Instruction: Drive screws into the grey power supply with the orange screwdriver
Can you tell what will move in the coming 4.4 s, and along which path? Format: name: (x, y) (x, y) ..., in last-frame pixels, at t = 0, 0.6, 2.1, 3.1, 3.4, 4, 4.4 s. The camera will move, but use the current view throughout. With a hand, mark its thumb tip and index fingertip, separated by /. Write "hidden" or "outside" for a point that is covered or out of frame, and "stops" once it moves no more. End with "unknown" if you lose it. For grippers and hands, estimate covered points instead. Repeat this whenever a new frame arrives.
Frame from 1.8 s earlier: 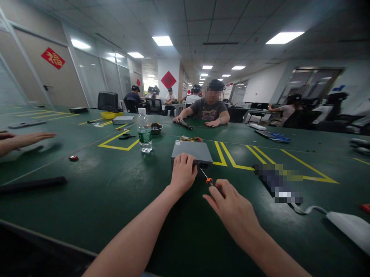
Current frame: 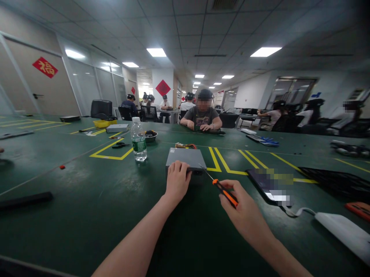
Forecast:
orange and black screwdriver: (219, 186) (222, 191) (217, 192) (211, 195) (213, 192) stops
right hand: (222, 194)/(220, 187) (225, 195)/(228, 197) (221, 204)/(215, 198) (218, 208)/(210, 202) (217, 203)/(216, 199) stops

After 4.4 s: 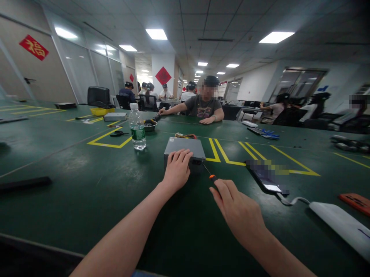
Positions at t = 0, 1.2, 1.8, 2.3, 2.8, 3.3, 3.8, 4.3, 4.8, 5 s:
orange and black screwdriver: (213, 178) (209, 181) (207, 183) (211, 182) (207, 182) (208, 181) stops
right hand: (214, 191)/(214, 185) (212, 193)/(208, 185) (211, 195)/(203, 186) (213, 189)/(211, 186) (211, 193)/(205, 189) (212, 191)/(207, 188) (210, 193)/(206, 189) (213, 190)/(210, 186) stops

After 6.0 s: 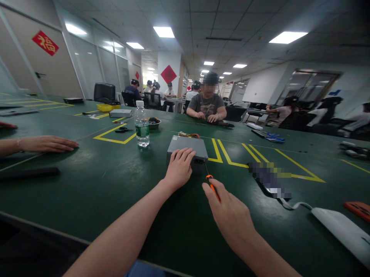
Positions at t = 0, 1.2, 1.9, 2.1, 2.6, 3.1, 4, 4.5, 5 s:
grey power supply: (188, 149) (188, 149) (188, 152) (189, 151) (189, 150) (198, 146) (196, 150) (198, 147) (197, 148)
orange and black screwdriver: (210, 180) (223, 176) (220, 164) (217, 160) (215, 163) (234, 155) (224, 162) (223, 164) (218, 175)
left hand: (190, 165)/(197, 153) (190, 165)/(196, 153) (178, 152)/(169, 142) (172, 150)/(169, 149) (173, 152)/(174, 154) (178, 149)/(176, 142) (182, 162)/(178, 155) (192, 162)/(198, 152) (195, 161)/(199, 154)
right hand: (218, 195)/(206, 186) (226, 182)/(227, 175) (229, 169)/(225, 167) (225, 165)/(219, 166) (211, 170)/(211, 164) (225, 163)/(227, 156) (218, 168)/(220, 165) (225, 175)/(225, 163) (218, 187)/(215, 177)

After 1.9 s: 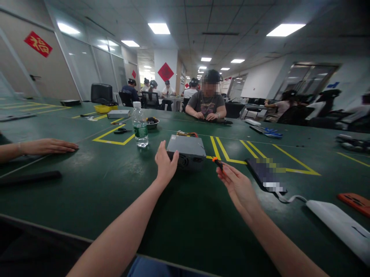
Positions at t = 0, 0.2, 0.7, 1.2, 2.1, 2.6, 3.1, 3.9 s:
grey power supply: (186, 151) (187, 150) (187, 149) (195, 145) stops
orange and black screwdriver: (217, 162) (214, 158) (212, 161) (230, 153) (221, 160) (220, 162) (214, 172) (214, 175)
left hand: (176, 152)/(167, 142) (170, 150)/(167, 149) (172, 151)/(172, 154) (176, 149)/(173, 142) (181, 161)/(177, 154) (190, 161)/(195, 151) (193, 160)/(196, 152) (194, 162)/(199, 151)
right hand: (225, 166)/(222, 164) (222, 163)/(216, 164) (209, 168)/(208, 162) (222, 161)/(223, 154) (215, 166)/(217, 162) (222, 172)/(221, 161) (215, 184)/(211, 175) (216, 184)/(211, 176)

